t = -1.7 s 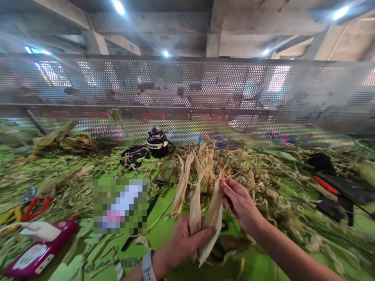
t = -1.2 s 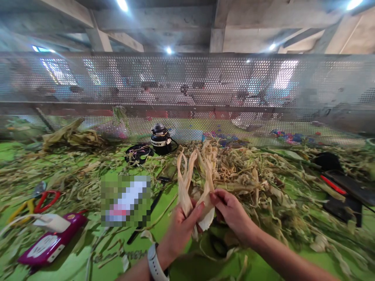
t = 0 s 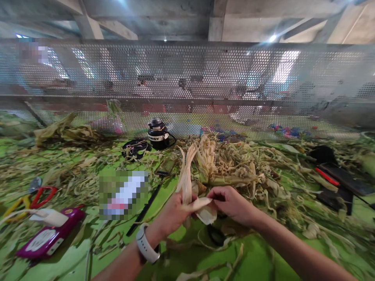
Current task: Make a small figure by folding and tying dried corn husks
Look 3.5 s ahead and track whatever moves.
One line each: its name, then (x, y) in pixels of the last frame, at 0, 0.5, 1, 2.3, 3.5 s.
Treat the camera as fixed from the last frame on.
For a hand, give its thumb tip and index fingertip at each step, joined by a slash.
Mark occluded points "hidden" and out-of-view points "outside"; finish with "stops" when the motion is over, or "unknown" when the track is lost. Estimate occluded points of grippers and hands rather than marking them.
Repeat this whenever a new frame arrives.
pale dried corn husk: (204, 208) (202, 205) (202, 208) (194, 242) (218, 196)
narrow dried corn husk strip: (186, 189) (190, 190) (191, 192) hidden (198, 221)
left hand: (206, 203)/(203, 208) (202, 204)/(198, 217) (202, 205)/(202, 215) outside (203, 199)/(199, 200)
right hand: (205, 203)/(207, 207) (207, 206)/(205, 210) (206, 207)/(209, 216) (244, 159)/(244, 163) (212, 196)/(211, 195)

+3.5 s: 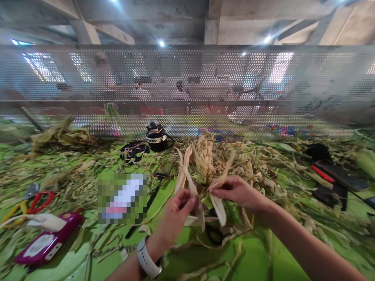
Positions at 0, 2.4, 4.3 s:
pale dried corn husk: (216, 195) (205, 220) (194, 208)
left hand: (201, 199)/(197, 200) (206, 216)/(200, 228) (200, 201)/(194, 213)

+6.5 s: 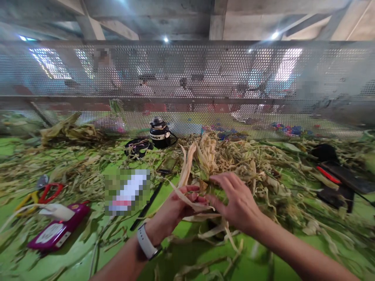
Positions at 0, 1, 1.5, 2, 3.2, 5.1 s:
pale dried corn husk: (189, 201) (202, 198) (203, 197) (205, 197) (205, 210) hidden
left hand: (197, 195)/(197, 189) (207, 204)/(202, 206) (208, 208)/(201, 208) (209, 209)/(206, 208) (209, 211)/(209, 221) unknown
right hand: (209, 197)/(209, 181) (204, 197)/(206, 199) (203, 207)/(206, 201) (202, 203)/(208, 204) (212, 209)/(211, 218) (232, 172)/(231, 176)

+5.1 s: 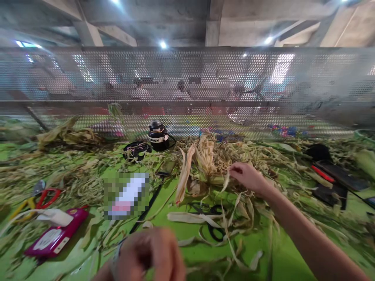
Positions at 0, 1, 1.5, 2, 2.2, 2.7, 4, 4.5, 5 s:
pale dried corn husk: hidden (202, 199) (203, 200) (213, 207) (195, 185) (192, 181) (194, 187) (195, 188) (199, 190)
narrow dried corn husk strip: (189, 218) (189, 218) (189, 218) (189, 218) (189, 218) (189, 218) (189, 218) (189, 218) (205, 216)
right hand: (230, 172)/(229, 176) (200, 200)/(202, 205) (201, 201)/(203, 209) (219, 174)/(218, 181) (234, 161)/(233, 164) (234, 244)/(246, 251) (210, 202)/(212, 206) (211, 220)/(213, 219) (215, 209)/(214, 213)

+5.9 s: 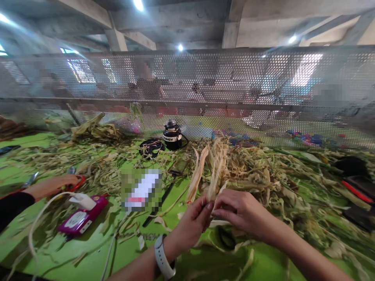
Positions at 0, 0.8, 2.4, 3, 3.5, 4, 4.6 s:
pale dried corn husk: (213, 190) (226, 196) hidden hidden (198, 187) (200, 187) (199, 181)
narrow dried corn husk strip: (218, 222) (228, 230) hidden hidden (204, 215) (207, 211) (208, 196)
red and yellow scissors: (71, 184) (71, 184) (142, 128) (216, 144) (216, 144) hidden hidden
bushy bundle of corn husks: (220, 159) (220, 159) (220, 159) (220, 159) (220, 166) (225, 143) (219, 149)
left hand: (217, 204)/(210, 212) (226, 221)/(222, 235) unknown
right hand: (215, 212)/(215, 214) (223, 191)/(227, 197) (153, 130)/(152, 131) (219, 146)/(219, 144) (222, 196)/(225, 181) (233, 158)/(232, 152) (214, 201)/(207, 214)

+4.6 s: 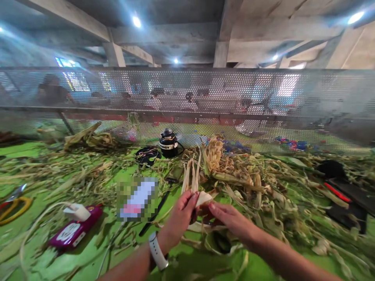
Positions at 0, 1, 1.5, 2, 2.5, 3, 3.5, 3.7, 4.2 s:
pale dried corn husk: (195, 186) (209, 199) (212, 201) (213, 196) (215, 200) (215, 201) (208, 203) (208, 209) (208, 226)
left hand: (202, 194)/(200, 200) (212, 201)/(215, 203) (211, 210)/(218, 214) (215, 212)/(216, 219) (216, 215)/(218, 223) (207, 216)/(208, 203) (208, 216)/(210, 222) (211, 229)/(215, 229) (210, 223)/(206, 238)
right hand: (209, 204)/(203, 217) (211, 198)/(208, 202) (210, 198)/(209, 204) (210, 198)/(209, 205) (208, 209)/(203, 212) (211, 196)/(213, 216) (226, 193)/(216, 183) (202, 229)/(195, 211) (212, 226)/(209, 234)

